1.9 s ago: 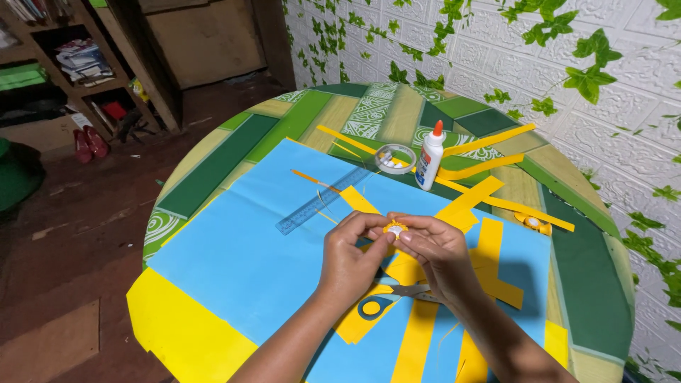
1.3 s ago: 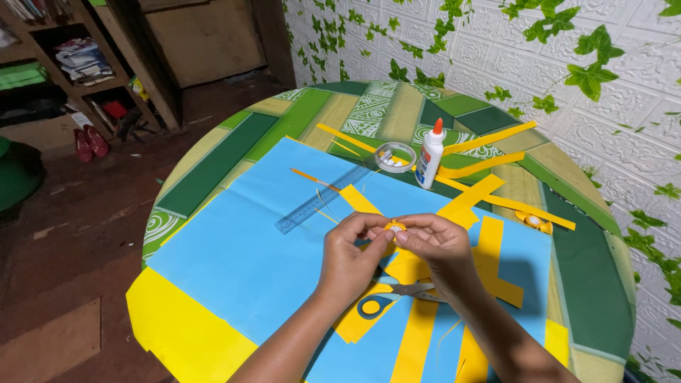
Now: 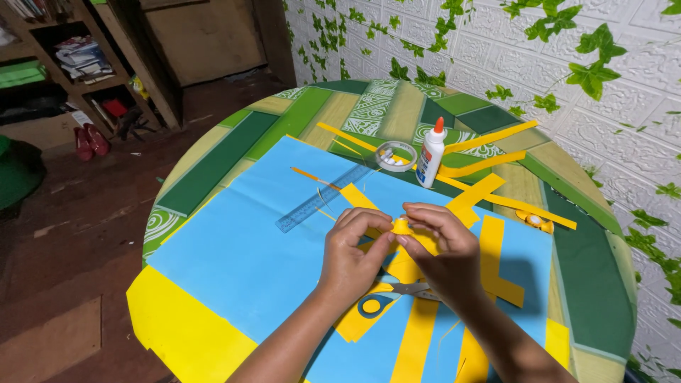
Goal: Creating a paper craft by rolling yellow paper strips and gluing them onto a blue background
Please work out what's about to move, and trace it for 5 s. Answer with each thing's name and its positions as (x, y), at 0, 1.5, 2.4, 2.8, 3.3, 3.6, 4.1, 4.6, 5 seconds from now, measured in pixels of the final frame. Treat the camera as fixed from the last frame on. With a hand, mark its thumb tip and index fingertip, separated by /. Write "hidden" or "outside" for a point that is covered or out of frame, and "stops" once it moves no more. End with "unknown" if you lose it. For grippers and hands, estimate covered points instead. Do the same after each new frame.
right hand: (399, 236)/(408, 215) (400, 241)/(413, 200) (398, 238)/(399, 226) (404, 227)/(404, 218) (402, 230)/(398, 223) (398, 235)/(397, 223) (403, 228)/(402, 215) (403, 230)/(402, 222) (404, 234)/(404, 222)

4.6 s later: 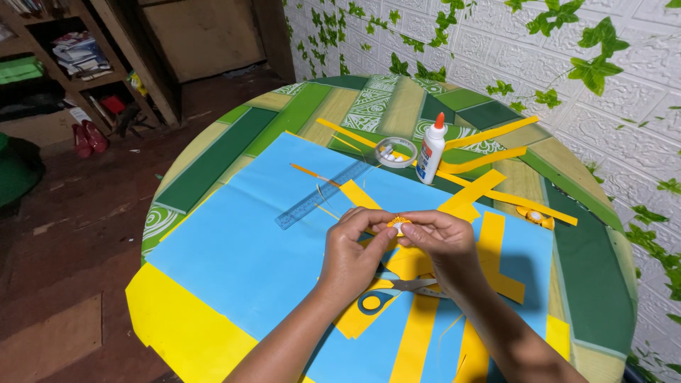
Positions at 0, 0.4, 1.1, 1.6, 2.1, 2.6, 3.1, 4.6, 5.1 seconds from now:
small yellow paper flower with white center: (399, 226) (401, 227) (405, 226) (405, 224) (405, 224) (405, 226) (401, 227) (505, 203) (506, 205)
long yellow paper strip: hidden hidden hidden hidden hidden hidden hidden (433, 227) (398, 241)
left hand: (393, 228)/(395, 218) (396, 228)/(398, 220) (394, 230)/(396, 230) (392, 229)/(394, 227) (394, 228)/(398, 228) (396, 229)/(400, 228) (392, 225)/(399, 221) (384, 232)/(389, 230) (366, 237)/(357, 230)
right hand: (403, 226)/(402, 218) (404, 230)/(405, 218) (400, 235)/(408, 219) (402, 238)/(410, 214) (405, 238)/(415, 223) (404, 238)/(412, 224) (404, 231)/(406, 221) (515, 195)/(514, 190) (419, 234)/(414, 223)

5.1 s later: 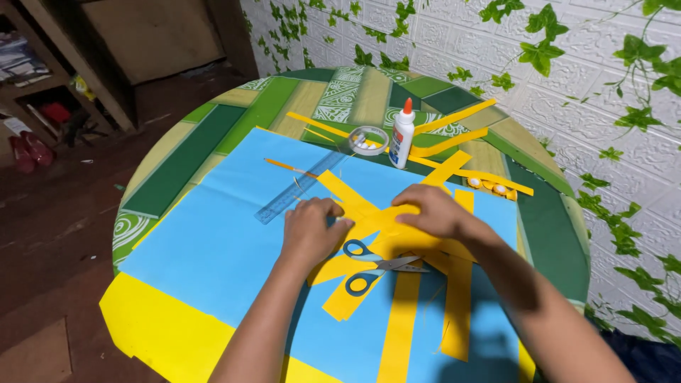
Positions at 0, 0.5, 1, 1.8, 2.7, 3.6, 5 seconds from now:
long yellow paper strip: (381, 222) (380, 222) (383, 220) (400, 208) (397, 212) (391, 216) (390, 217)
left hand: (348, 223)/(339, 217) (349, 240)/(340, 222) (352, 231)/(346, 224) (350, 209)/(352, 199) (348, 209)/(350, 210) (343, 215)/(353, 215) (343, 218)/(353, 216)
right hand: (398, 216)/(393, 206) (390, 228)/(383, 210) (395, 216)/(396, 211) (411, 211)/(409, 203) (404, 212)/(398, 202) (407, 214)/(398, 213) (407, 214)/(397, 216)

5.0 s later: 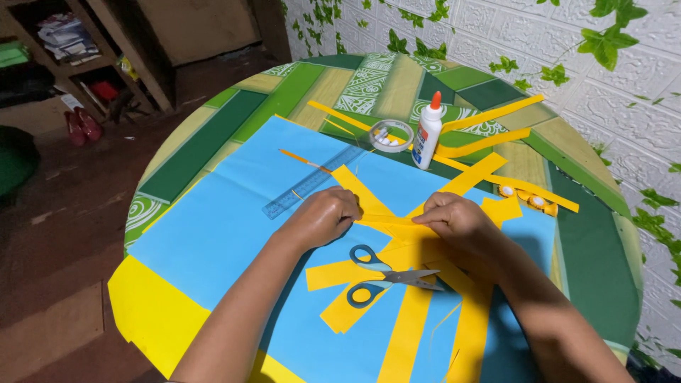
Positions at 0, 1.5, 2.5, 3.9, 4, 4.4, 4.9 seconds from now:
left hand: (353, 220)/(364, 218) (340, 212)/(358, 219) (354, 225)/(381, 218) (365, 224)/(382, 219) stops
right hand: (425, 220)/(414, 221) (425, 223)/(415, 221) (427, 222)/(417, 221) (415, 219)/(410, 215) (413, 219)/(410, 217) (407, 220)/(411, 222) (420, 220)/(414, 222)

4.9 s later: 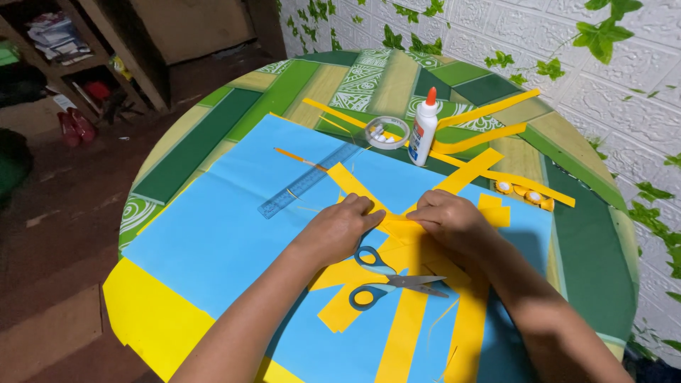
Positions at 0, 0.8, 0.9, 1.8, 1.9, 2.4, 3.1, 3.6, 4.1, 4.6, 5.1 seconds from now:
right hand: (417, 217)/(411, 218) (425, 216)/(412, 221) (425, 215)/(412, 220) (422, 215)/(411, 224) (422, 214)/(411, 224) (429, 215)/(415, 221) (407, 213)/(405, 213) (423, 214)/(417, 215) (463, 225)/(459, 225) (465, 224)/(443, 212) (419, 219)/(418, 217)

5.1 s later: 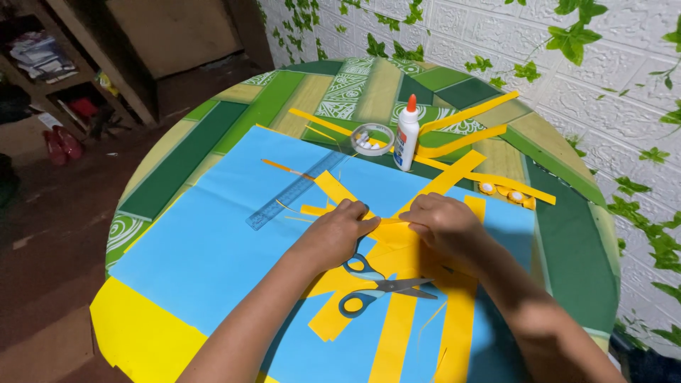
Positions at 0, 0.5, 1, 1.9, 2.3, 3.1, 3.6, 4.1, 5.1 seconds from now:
long yellow paper strip: (392, 226) (393, 225) (393, 226) (393, 226) (393, 226) (391, 228) (382, 223) (382, 188) (397, 173)
left hand: (353, 231)/(379, 221) (352, 232)/(376, 221) (352, 232)/(376, 221) (353, 232)/(377, 221) (352, 233)/(378, 222) (352, 233)/(377, 222) (343, 213)/(362, 202) (323, 187)/(333, 157) (389, 217)/(394, 232)
right hand: (407, 223)/(407, 221) (416, 220)/(406, 223) (415, 219)/(403, 223) (415, 220)/(404, 226) (415, 220)/(407, 227) (423, 227)/(412, 231) (402, 222)/(398, 216) (406, 206)/(404, 200) (397, 215)/(389, 198)

